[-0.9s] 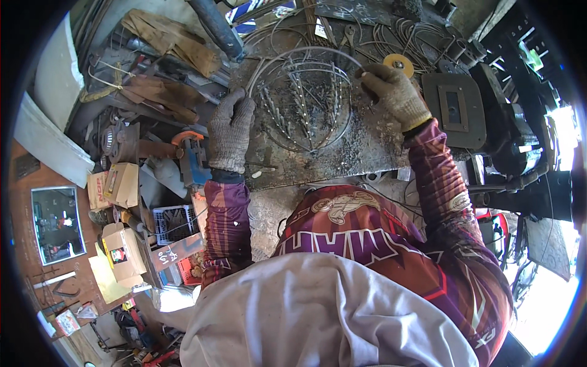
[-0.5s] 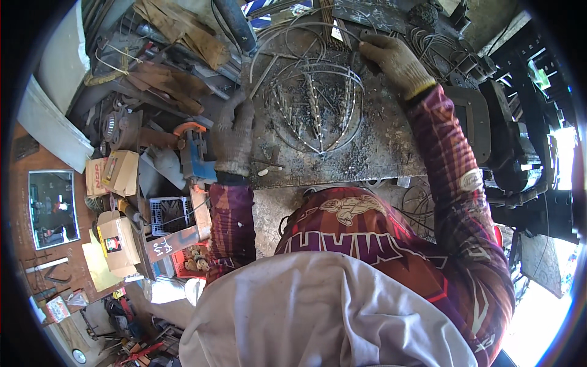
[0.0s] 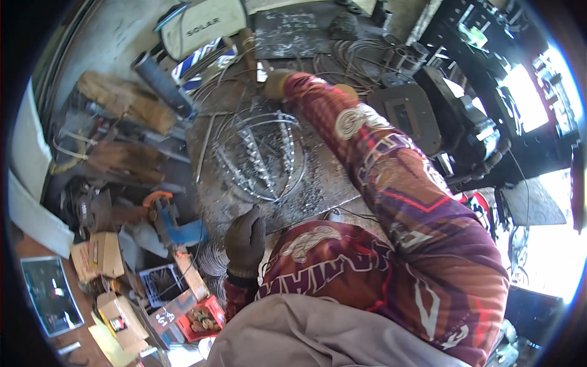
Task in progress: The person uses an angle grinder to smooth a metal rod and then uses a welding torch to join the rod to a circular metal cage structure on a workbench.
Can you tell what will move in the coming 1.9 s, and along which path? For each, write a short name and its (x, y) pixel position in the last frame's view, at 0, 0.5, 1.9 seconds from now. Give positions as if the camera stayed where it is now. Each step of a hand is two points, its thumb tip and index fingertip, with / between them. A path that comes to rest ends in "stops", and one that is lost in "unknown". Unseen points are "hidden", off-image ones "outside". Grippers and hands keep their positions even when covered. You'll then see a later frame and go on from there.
right hand: (262, 96)/(268, 90) (356, 6)/(358, 7) (372, 18)/(371, 14)

